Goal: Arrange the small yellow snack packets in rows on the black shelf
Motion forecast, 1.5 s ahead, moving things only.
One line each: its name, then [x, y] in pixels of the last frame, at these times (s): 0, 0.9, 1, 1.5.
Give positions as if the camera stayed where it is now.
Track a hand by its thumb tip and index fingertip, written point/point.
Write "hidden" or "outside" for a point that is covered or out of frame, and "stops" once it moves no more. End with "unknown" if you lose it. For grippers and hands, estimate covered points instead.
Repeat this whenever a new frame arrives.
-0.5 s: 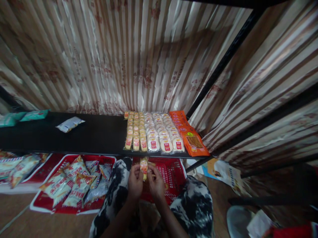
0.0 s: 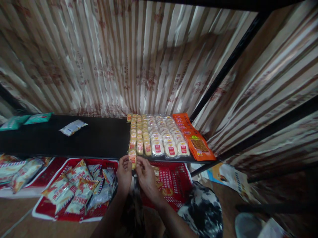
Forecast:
small yellow snack packet: [132, 159] [121, 141] [121, 140] [123, 136]
left hand: [131, 160]/[129, 157] [119, 147]/[118, 143] [120, 147]/[119, 142] [120, 143]/[121, 138]
right hand: [138, 164]/[135, 158] [118, 148]/[116, 145] [119, 146]/[117, 144] [121, 142]/[118, 140]

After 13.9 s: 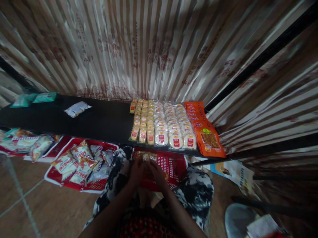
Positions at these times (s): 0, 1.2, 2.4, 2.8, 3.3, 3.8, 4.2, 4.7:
small yellow snack packet: [146, 158] [145, 156] [130, 146] [127, 138] [121, 137] stops
left hand: [144, 164]/[144, 158] [142, 161]/[143, 158] [118, 141]/[119, 139] [115, 142]/[116, 141] [115, 139]/[119, 137] [118, 142]/[121, 140] [119, 142]/[121, 140] [121, 141]/[121, 139]
right hand: [148, 163]/[146, 160] [147, 164]/[145, 158] [136, 143]/[136, 143] [130, 139]/[132, 139] [124, 143]/[125, 138] [126, 150]/[122, 143] [126, 150]/[121, 143] [127, 147]/[122, 142]

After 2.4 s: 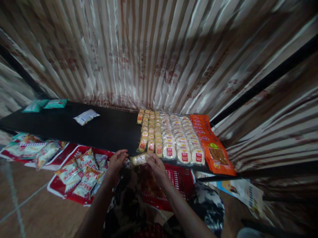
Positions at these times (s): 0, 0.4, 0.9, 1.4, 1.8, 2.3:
small yellow snack packet: [140, 159] [137, 151] [130, 149] stops
right hand: [146, 157]/[145, 156] [140, 153]/[142, 152] [134, 156]/[135, 151] [134, 162]/[131, 156] [135, 163]/[130, 155] [135, 160]/[131, 154]

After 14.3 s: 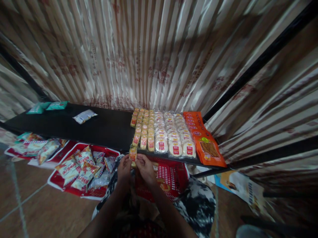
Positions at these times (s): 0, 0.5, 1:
small yellow snack packet: [133, 155] [128, 150] [125, 143]
left hand: [132, 159]/[130, 156] [126, 153]/[125, 150] [123, 146]/[122, 143]
right hand: [136, 159]/[135, 156] [130, 155]/[130, 149] [126, 150]/[127, 142]

